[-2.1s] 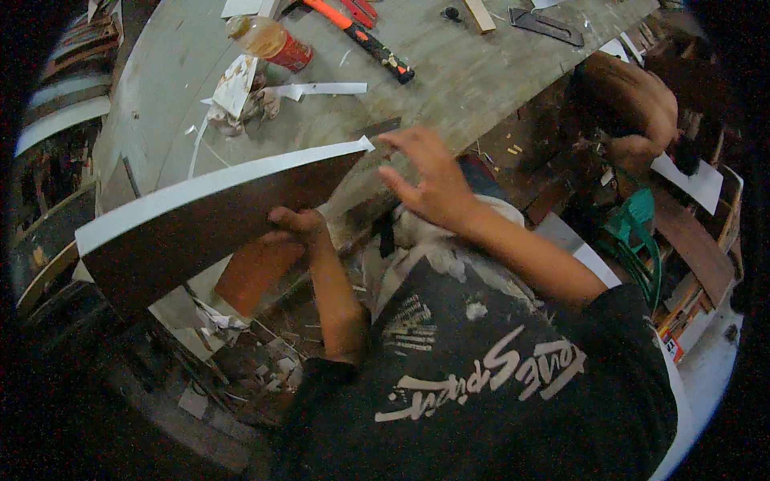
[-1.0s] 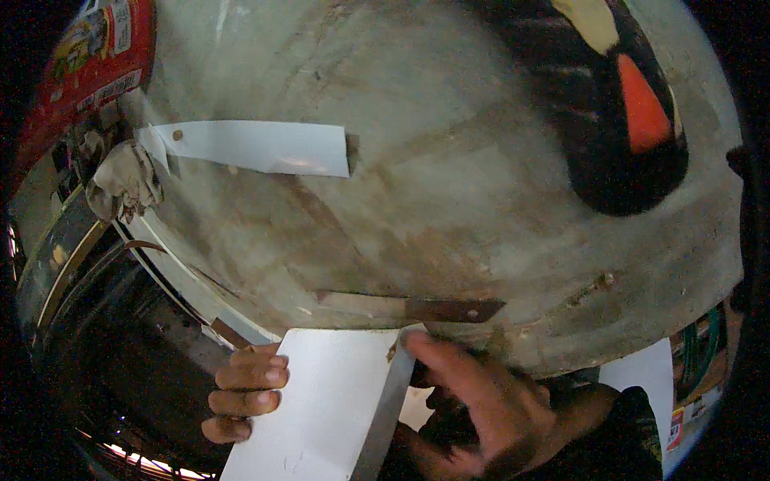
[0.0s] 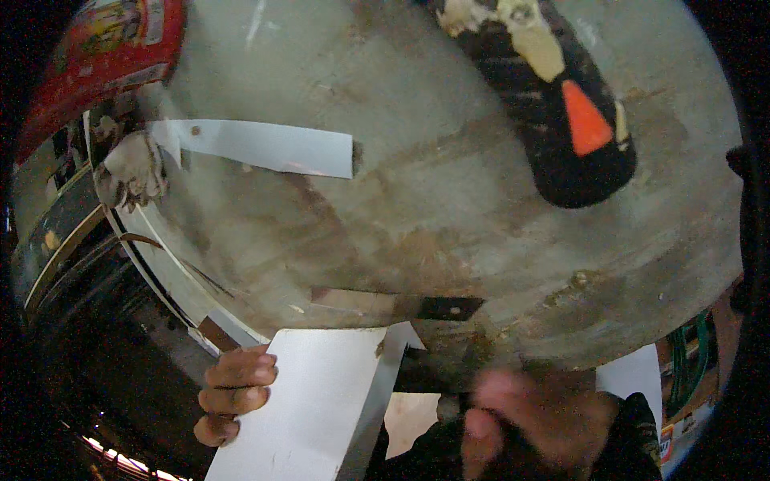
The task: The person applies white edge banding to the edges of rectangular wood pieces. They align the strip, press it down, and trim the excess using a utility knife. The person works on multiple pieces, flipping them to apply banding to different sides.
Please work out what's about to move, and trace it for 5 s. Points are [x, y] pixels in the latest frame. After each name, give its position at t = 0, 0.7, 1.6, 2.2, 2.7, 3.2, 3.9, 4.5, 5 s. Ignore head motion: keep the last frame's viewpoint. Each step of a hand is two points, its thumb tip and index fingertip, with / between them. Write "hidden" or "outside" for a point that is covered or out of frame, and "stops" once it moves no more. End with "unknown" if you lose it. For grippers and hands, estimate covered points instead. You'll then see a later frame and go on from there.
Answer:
metal utility knife blade: [399, 304] hidden [392, 361] [411, 375] [416, 382] [402, 371] [409, 382] [414, 388] [397, 361]
left hand: [236, 439]/[234, 420] [261, 443]/[249, 420] [260, 439]/[251, 416] [259, 442]/[254, 419] [265, 446]/[260, 426] [264, 439]/[251, 417] [257, 437]/[252, 415] [266, 438]/[253, 417] [259, 440]/[254, 417]
right hand: [431, 442]/[427, 394] [463, 375]/[459, 357] [427, 378]/[418, 368] [432, 389]/[427, 380] [430, 393]/[427, 385] [415, 379]/[421, 381] [415, 390]/[423, 378] [412, 390]/[434, 389] [417, 381]/[420, 379]

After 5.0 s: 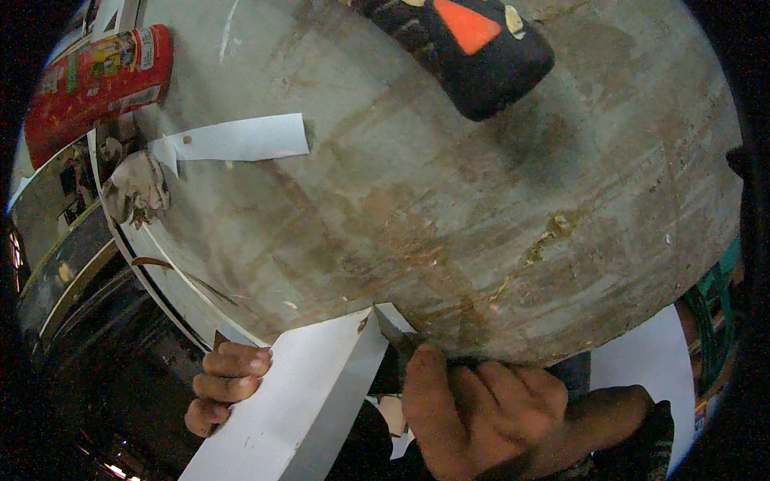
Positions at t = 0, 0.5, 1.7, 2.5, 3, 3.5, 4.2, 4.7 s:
white laminated wood board: [295, 397] [302, 393] [125, 441] [135, 417] [148, 454] outside outside [154, 480]
metal utility knife blade: [399, 338] [421, 356] hidden hidden hidden hidden outside outside
left hand: [235, 443]/[227, 413] [233, 437]/[230, 408] [164, 458]/[115, 389] [181, 433]/[150, 360] [139, 443]/[141, 430] [152, 473]/[139, 469] outside/[135, 480] [126, 459]/[120, 462]
right hand: [429, 365]/[431, 361] [426, 378]/[443, 350] outside outside unknown

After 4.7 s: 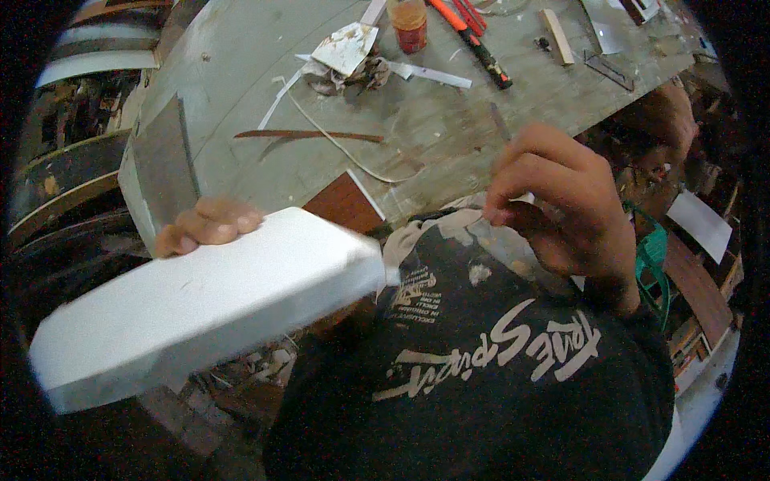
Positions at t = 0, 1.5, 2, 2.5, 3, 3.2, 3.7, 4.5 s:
white laminated wood board: [211, 303] [253, 328] [260, 350] [262, 348] [263, 352] [264, 352] [265, 348] [266, 341]
small white edge banding scrap: [525, 198] hidden [504, 166] [504, 166] [504, 166] [504, 166] hidden hidden
left hand: [166, 275]/[173, 257] [235, 309]/[226, 272] [237, 345]/[210, 304] [237, 348]/[210, 307] [242, 351]/[207, 308] [245, 357]/[208, 310] [228, 346]/[215, 298] [226, 333]/[206, 296]
right hand: [498, 211]/[498, 202] [374, 250]/[375, 226] [404, 322]/[358, 312] [404, 318]/[361, 319] [404, 326]/[370, 311] [416, 318]/[377, 306] [443, 288]/[417, 280] [434, 288]/[423, 273]

